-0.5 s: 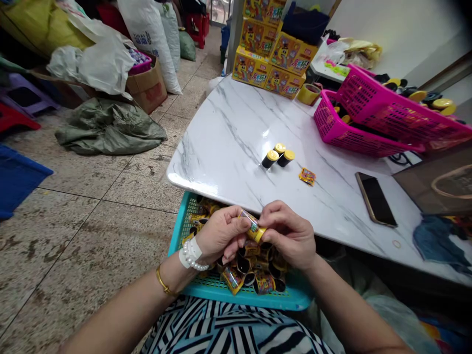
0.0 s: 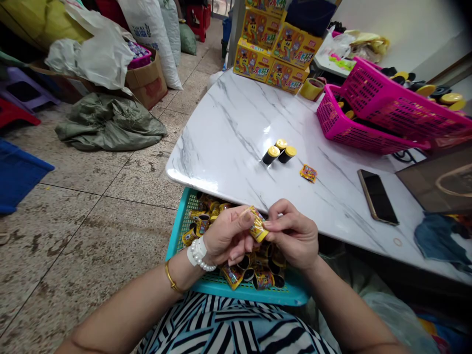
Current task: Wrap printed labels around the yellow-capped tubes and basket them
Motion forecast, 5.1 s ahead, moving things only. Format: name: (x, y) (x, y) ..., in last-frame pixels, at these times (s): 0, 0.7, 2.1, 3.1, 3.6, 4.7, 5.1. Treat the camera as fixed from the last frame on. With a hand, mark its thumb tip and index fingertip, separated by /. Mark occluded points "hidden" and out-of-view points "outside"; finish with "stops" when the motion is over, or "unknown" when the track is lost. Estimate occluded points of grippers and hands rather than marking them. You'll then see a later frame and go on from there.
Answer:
yellow printed label sleeve: (257, 225) (255, 224) (255, 223) (293, 181) stops
yellow printed label sleeve: hidden hidden hidden hidden (268, 189) (260, 199) (257, 200)
left hand: (256, 215)/(256, 228) (258, 215)/(254, 227) (260, 221)/(258, 231) (270, 205)/(263, 203) (266, 189)/(259, 195) (259, 204)/(255, 202) (260, 209)/(258, 212)
right hand: (264, 236)/(266, 228) (266, 231)/(264, 222) (267, 232)/(266, 228) (302, 184)/(298, 182) (272, 184)/(267, 198) (269, 194)/(267, 216) (266, 206)/(257, 196)

